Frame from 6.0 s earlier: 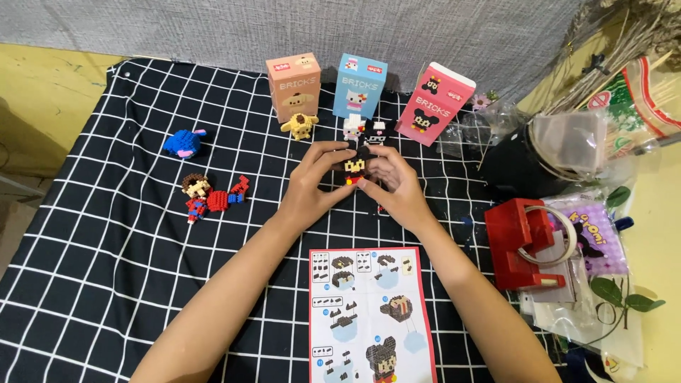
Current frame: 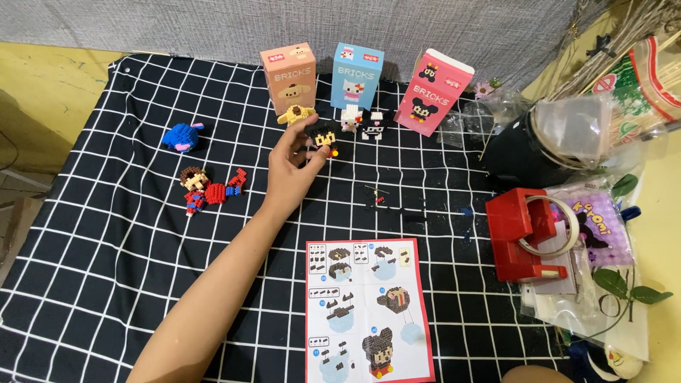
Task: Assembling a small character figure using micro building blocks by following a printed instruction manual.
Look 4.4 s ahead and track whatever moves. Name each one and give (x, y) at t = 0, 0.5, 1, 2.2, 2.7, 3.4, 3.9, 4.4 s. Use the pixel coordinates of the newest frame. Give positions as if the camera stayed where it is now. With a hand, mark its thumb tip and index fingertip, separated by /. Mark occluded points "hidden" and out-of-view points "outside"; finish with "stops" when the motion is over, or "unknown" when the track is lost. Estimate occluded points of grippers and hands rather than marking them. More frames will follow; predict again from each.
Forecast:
Mickey Mouse micro block figure: (323, 138) (324, 138) (303, 126) (346, 149) (409, 196) (413, 202) (409, 206) (408, 207)
left hand: (327, 150)/(317, 116) (329, 149)/(319, 114) (304, 129)/(298, 111) (353, 158)/(344, 130) (408, 212)/(407, 183) (411, 222)/(407, 200) (403, 221)/(408, 205) (407, 221)/(411, 204)

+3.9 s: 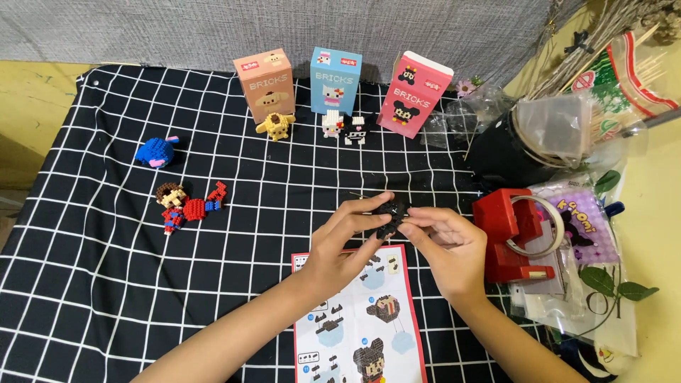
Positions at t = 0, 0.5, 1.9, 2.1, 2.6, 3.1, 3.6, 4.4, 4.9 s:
Mickey Mouse micro block figure: (393, 216) (392, 217) (390, 213) (390, 214) (389, 213) (314, 150) (298, 145) (363, 208) (368, 226)
left hand: (387, 232)/(391, 216) (391, 233)/(394, 215) (391, 233)/(383, 209) (390, 235)/(384, 214) (386, 231)/(385, 211) (320, 161)/(299, 134) (295, 155)/(279, 123) (360, 217)/(361, 185) (373, 236)/(370, 210)
right hand: (405, 227)/(407, 212) (399, 227)/(405, 210) (404, 222)/(399, 218) (403, 225)/(399, 224) (398, 224)/(395, 222) (368, 243)/(366, 244) (351, 271)/(350, 270) (387, 227)/(383, 220) (384, 234)/(380, 231)

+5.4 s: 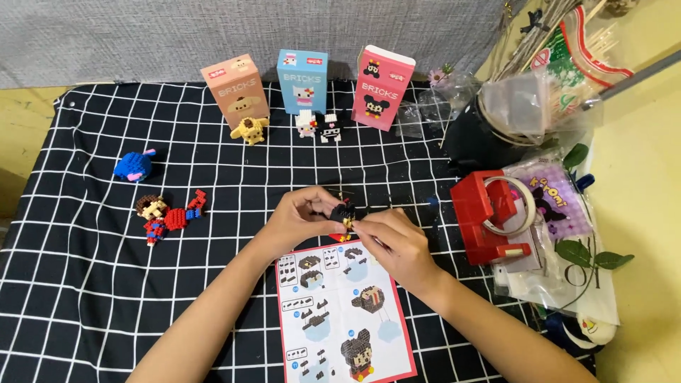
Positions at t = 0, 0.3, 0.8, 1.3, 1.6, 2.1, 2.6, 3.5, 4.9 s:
Mickey Mouse micro block figure: (343, 220) (310, 181) (277, 168) (278, 164) (287, 164) (284, 163) (281, 161) (300, 181) (328, 214)
left hand: (345, 230)/(343, 208) (310, 184)/(304, 163) (269, 163)/(271, 152) (270, 162)/(271, 151) (289, 165)/(283, 150) (290, 167)/(282, 153) (293, 169)/(277, 148) (314, 194)/(295, 168) (340, 231)/(337, 195)
right hand: (357, 226)/(353, 229) (332, 280)/(329, 283) (313, 327)/(335, 330) (394, 246)/(374, 226) (399, 236)/(385, 213) (391, 248)/(374, 230) (390, 245)/(373, 224) (379, 249)/(370, 231) (388, 230)/(378, 224)

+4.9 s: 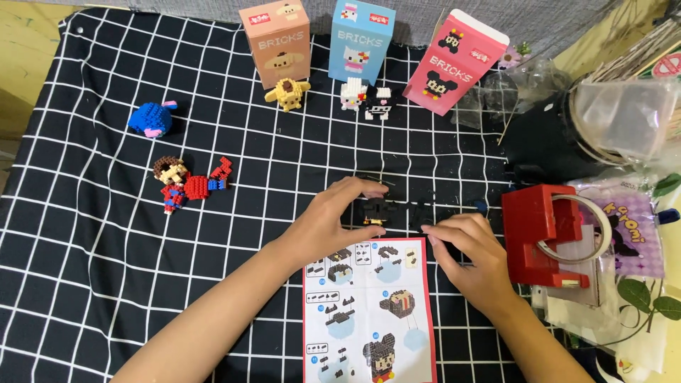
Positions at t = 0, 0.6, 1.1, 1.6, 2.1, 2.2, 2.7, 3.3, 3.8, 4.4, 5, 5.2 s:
Mickey Mouse micro block figure: (371, 212) (372, 213) (374, 198) (372, 198) (359, 179) (351, 170) (330, 152) (347, 161) (359, 175) (367, 188) stops
left hand: (383, 233)/(386, 193) (383, 233)/(390, 199) (381, 218)/(383, 181) (381, 218)/(384, 178) (371, 192)/(363, 158) (364, 184)/(352, 151) (343, 162)/(324, 135) (364, 177)/(350, 136) (367, 187)/(363, 155) (375, 197)/(375, 170) (380, 201)/(377, 172) (380, 203)/(378, 173)
right hand: (431, 236)/(423, 229) (431, 238)/(426, 229) (432, 236)/(426, 224) (428, 236)/(421, 222) (428, 237)/(422, 222) (427, 237)/(421, 221) (442, 230)/(437, 214) (429, 226)/(414, 207) (422, 230)/(408, 216) (423, 230)/(407, 220) stops

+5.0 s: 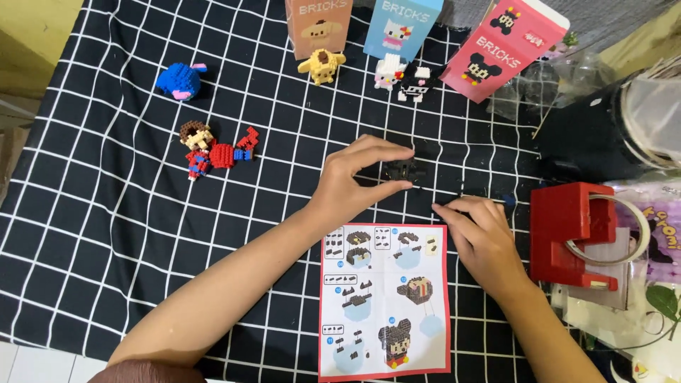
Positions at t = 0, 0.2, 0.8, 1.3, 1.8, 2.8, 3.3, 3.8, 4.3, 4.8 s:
Mickey Mouse micro block figure: (399, 171) (399, 173) (393, 155) (356, 120) (355, 120) (355, 121) (371, 130) (399, 163) (397, 162) (403, 174)
left hand: (413, 184)/(415, 153) (413, 186)/(416, 154) (406, 172)/(399, 139) (361, 128)/(348, 106) (358, 127)/(345, 107) (360, 124)/(344, 103) (388, 139)/(372, 111) (409, 176)/(407, 141) (408, 173)/(402, 131) (414, 190)/(414, 139)
right hand: (452, 220)/(437, 209) (453, 220)/(436, 211) (449, 217)/(439, 213) (450, 217)/(442, 215) (452, 217)/(447, 206) (496, 197)/(489, 187) (471, 204)/(462, 191) (403, 190)/(399, 186) (399, 195)/(397, 193) (424, 196)/(416, 193)

